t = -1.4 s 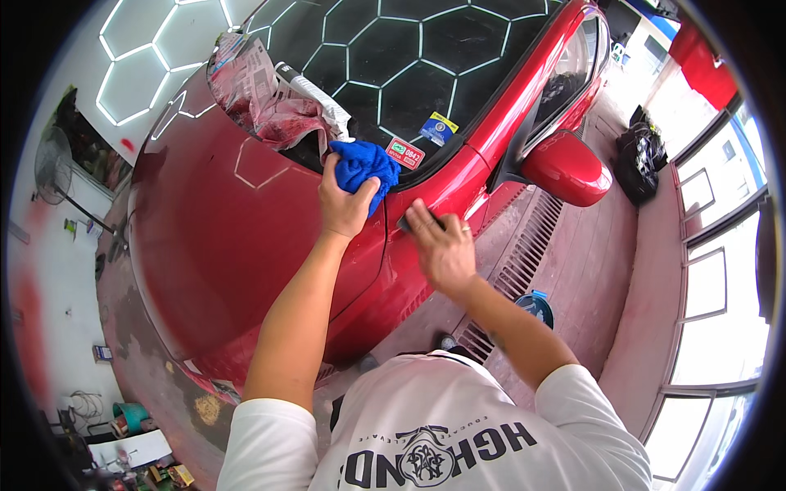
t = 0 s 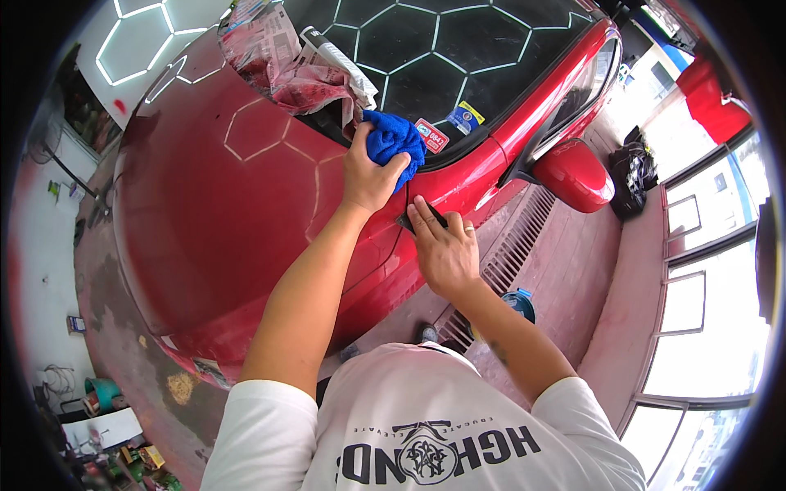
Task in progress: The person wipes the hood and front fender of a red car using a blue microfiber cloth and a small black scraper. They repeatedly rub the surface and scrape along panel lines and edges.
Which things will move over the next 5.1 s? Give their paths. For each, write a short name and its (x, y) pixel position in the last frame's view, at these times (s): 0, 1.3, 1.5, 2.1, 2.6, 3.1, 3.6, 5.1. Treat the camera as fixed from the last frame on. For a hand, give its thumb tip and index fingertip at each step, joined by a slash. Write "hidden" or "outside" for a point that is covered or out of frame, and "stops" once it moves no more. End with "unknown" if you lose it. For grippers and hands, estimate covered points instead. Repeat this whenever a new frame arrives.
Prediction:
small black scraper block: (421, 217) (459, 175) (435, 187) (431, 178) (428, 216) (452, 176) (466, 190) (432, 217)
right hand: (423, 232)/(415, 200) (465, 191)/(447, 175) (445, 202)/(424, 185) (435, 193)/(416, 171) (442, 225)/(415, 207) (456, 191)/(442, 167) (464, 207)/(451, 179) (437, 226)/(418, 204)

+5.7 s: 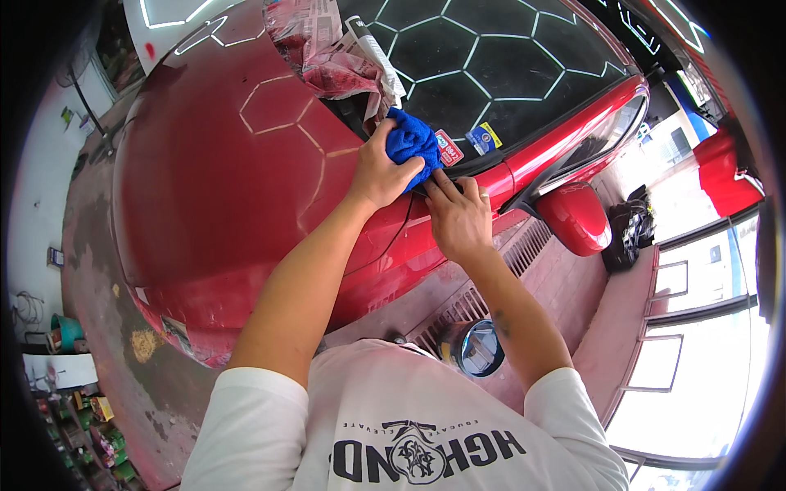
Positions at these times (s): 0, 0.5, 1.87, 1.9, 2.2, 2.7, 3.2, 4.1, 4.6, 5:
blue microfiber cloth: (413, 146) (415, 145) (511, 199) (501, 211) (389, 180) (318, 166) stops
small black scraper block: (442, 190) (472, 198) (548, 220) (546, 216) (501, 198) (462, 194) (466, 204) (471, 194) (468, 198) (465, 201)
left hand: (421, 158)/(405, 126) (423, 159)/(410, 129) (515, 217)/(519, 213) (511, 221)/(514, 217) (398, 194)/(385, 172) (333, 178)/(305, 160) (334, 176)/(304, 156) (339, 177)/(311, 158) stops
right hand: (431, 203)/(429, 179) (467, 214)/(468, 187) (546, 230)/(546, 210) (547, 228)/(547, 206) (508, 210)/(495, 191) (472, 204)/(450, 193) (472, 212)/(451, 200) (476, 206)/(456, 188) (472, 209)/(452, 192) (468, 213)/(452, 191)

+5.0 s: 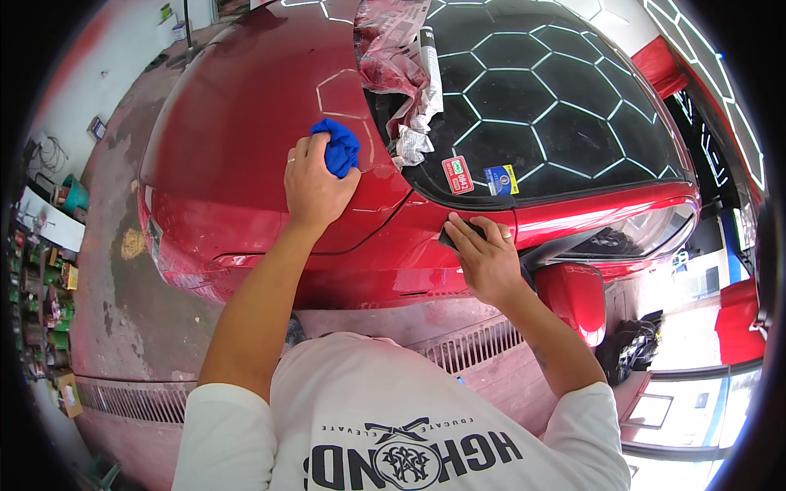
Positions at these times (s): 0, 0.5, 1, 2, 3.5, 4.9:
blue microfiber cloth: (336, 147) (339, 146) (341, 148) (340, 148) (334, 149) (424, 209)
small black scraper block: (459, 236) (419, 213) (410, 230) (436, 226) (498, 229) (447, 328)
left hand: (346, 166)/(328, 137) (348, 167)/(330, 136) (349, 167)/(331, 137) (350, 167)/(332, 138) (341, 167)/(325, 133) (411, 220)/(436, 206)
right hand: (458, 250)/(450, 221) (421, 230)/(411, 201) (418, 245)/(404, 215) (442, 242)/(429, 214) (495, 246)/(488, 218) (446, 330)/(453, 324)

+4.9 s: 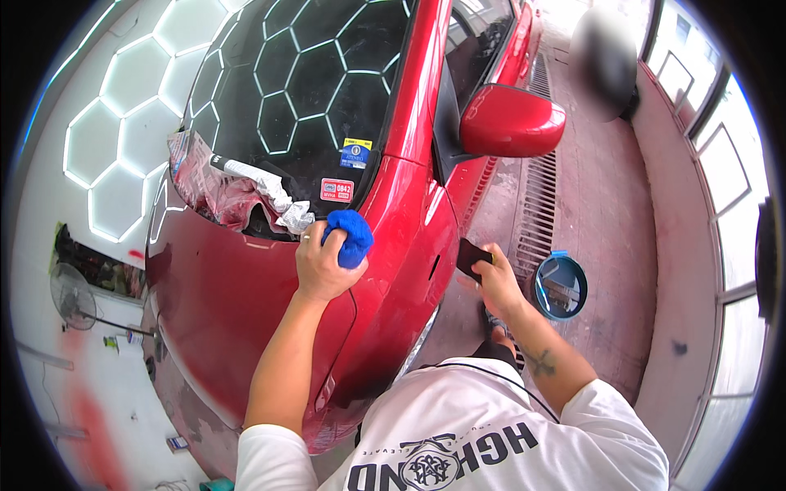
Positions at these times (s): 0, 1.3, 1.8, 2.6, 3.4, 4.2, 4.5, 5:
blue microfiber cloth: (348, 237) (340, 225) (343, 223) (325, 234) (343, 221) stops
small black scraper block: (473, 259) (405, 213) (481, 265) (408, 191) (412, 175) (413, 179) (384, 228) (403, 181)
left hand: (355, 250)/(347, 228) (356, 240)/(333, 216) (358, 239)/(338, 213) (343, 248)/(323, 223) (358, 239)/(337, 212) stops
right hand: (473, 261)/(473, 251) (385, 233)/(393, 199) (486, 259)/(486, 253) (410, 210)/(401, 177) (403, 190)/(420, 164) (410, 195)/(418, 168) (383, 241)/(384, 209) (401, 206)/(406, 175)

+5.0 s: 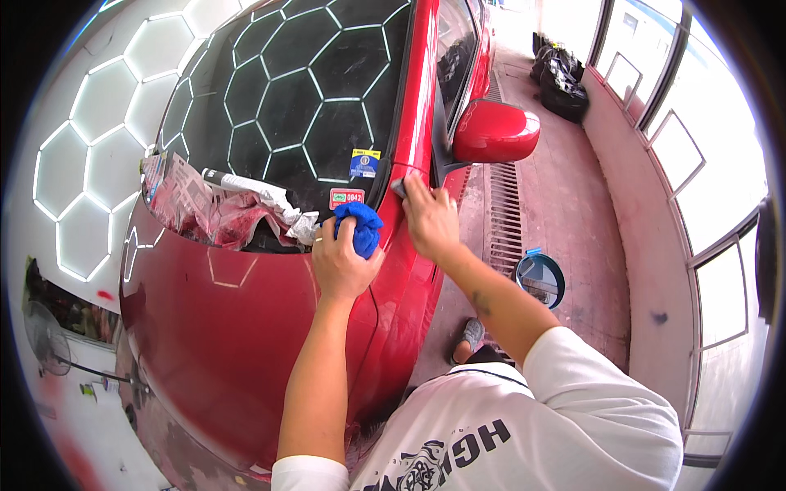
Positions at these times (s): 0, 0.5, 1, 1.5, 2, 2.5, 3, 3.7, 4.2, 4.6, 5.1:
small black scraper block: (407, 189) (403, 199) (400, 225) (403, 203) (407, 189) (400, 217) (397, 214) (408, 189) (412, 191) (406, 181) (404, 208)
right hand: (406, 212)/(409, 183) (407, 213)/(402, 183) (411, 230)/(397, 199) (419, 221)/(397, 191) (421, 201)/(398, 175) (417, 227)/(389, 205) (405, 231)/(389, 204) (416, 205)/(401, 175) (424, 205)/(408, 176) (421, 195)/(401, 172) (413, 223)/(401, 193)

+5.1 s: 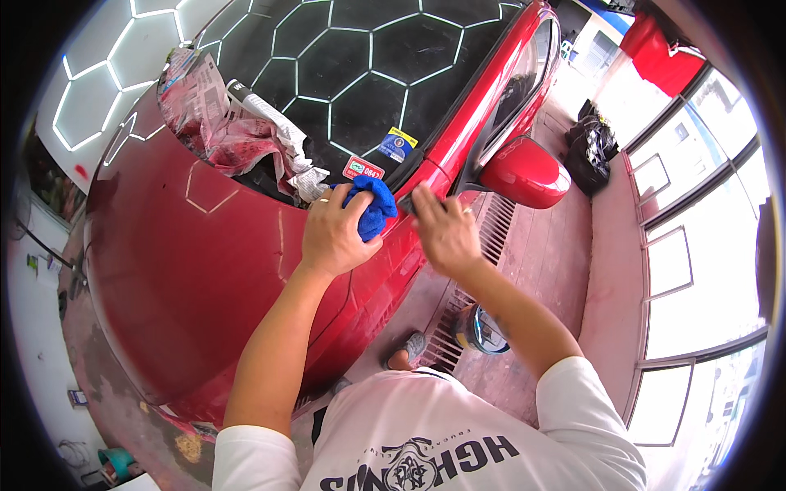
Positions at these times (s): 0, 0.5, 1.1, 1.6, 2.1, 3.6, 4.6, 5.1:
blue microfiber cloth: (371, 205) (370, 204) (350, 194) (343, 196) (366, 222) (381, 186) (378, 184) (369, 186)
small black scraper block: (415, 205) (429, 184) (407, 207) (415, 191) (449, 206) (410, 200) (399, 234) (409, 212)
left hand: (372, 230)/(371, 195) (374, 227)/(371, 195) (359, 216)/(346, 185) (355, 215)/(337, 184) (370, 244)/(375, 217) (387, 203)/(382, 174) (385, 202)/(380, 175) (376, 204)/(374, 175)
right hand: (417, 223)/(419, 189) (424, 206)/(427, 172) (410, 224)/(408, 190) (406, 216)/(411, 180) (448, 217)/(459, 205) (391, 212)/(422, 193) (386, 252)/(411, 223) (393, 235)/(420, 202)

